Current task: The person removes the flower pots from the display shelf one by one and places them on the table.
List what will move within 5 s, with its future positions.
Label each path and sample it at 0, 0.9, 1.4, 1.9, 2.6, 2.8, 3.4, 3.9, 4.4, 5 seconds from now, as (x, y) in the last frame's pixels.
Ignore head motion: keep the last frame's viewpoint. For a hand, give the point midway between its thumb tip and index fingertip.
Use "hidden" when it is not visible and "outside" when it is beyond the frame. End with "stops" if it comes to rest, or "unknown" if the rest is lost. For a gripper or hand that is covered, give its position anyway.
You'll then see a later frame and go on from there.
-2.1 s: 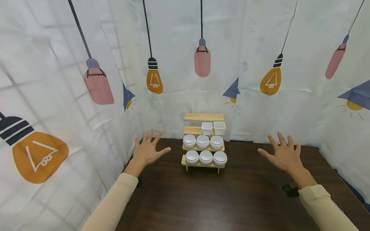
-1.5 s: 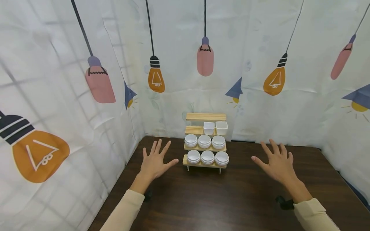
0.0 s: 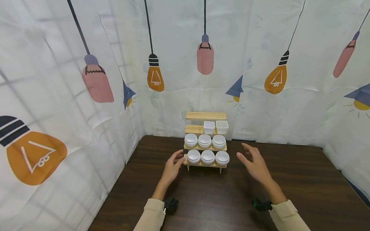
white square flower pot: (222, 127) (222, 127) (222, 127) (222, 127) (222, 126) (222, 126) (222, 126) (223, 126) (227, 128) (232, 129)
right hand: (236, 149) (228, 136) (225, 130) (222, 125) (218, 124) (218, 124) (217, 124) (218, 124) (221, 125) (228, 126)

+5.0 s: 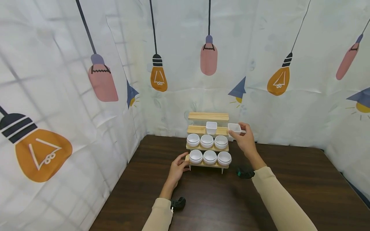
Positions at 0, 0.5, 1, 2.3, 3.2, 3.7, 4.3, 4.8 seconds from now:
white square flower pot: (234, 130) (238, 132) (241, 134) (244, 143) (244, 148) stops
right hand: (230, 127) (235, 130) (238, 132) (240, 142) (241, 146) stops

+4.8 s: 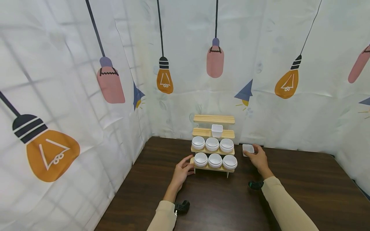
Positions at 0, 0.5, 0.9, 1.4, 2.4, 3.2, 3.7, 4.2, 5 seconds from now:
right hand: (245, 149) (244, 149) (244, 149) (244, 149) (248, 142) (229, 131) (221, 129) (216, 128) (212, 128)

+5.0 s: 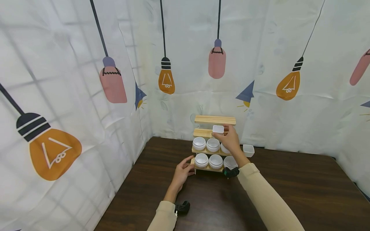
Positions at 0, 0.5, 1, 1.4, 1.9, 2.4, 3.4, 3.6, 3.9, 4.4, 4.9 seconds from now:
white square flower pot: (218, 131) (218, 131) (219, 131) (219, 130) (223, 130) (225, 131) (231, 133) (232, 133) (234, 134) (238, 135) (241, 138)
right hand: (213, 129) (213, 130) (213, 130) (214, 129) (217, 128) (220, 128) (226, 131) (227, 131) (229, 133) (234, 134) (236, 137)

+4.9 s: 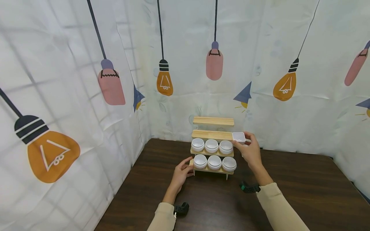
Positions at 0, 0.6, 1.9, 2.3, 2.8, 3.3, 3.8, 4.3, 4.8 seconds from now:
white square flower pot: (239, 139) (242, 142) (251, 149) (257, 152) (262, 155) (264, 154) (264, 153) stops
right hand: (234, 137) (238, 141) (248, 148) (254, 151) (259, 154) (261, 154) (261, 152) stops

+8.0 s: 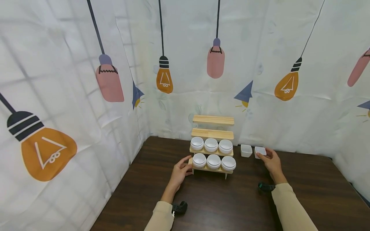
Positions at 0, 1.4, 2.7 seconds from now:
right hand: (258, 152) (235, 146) (222, 146)

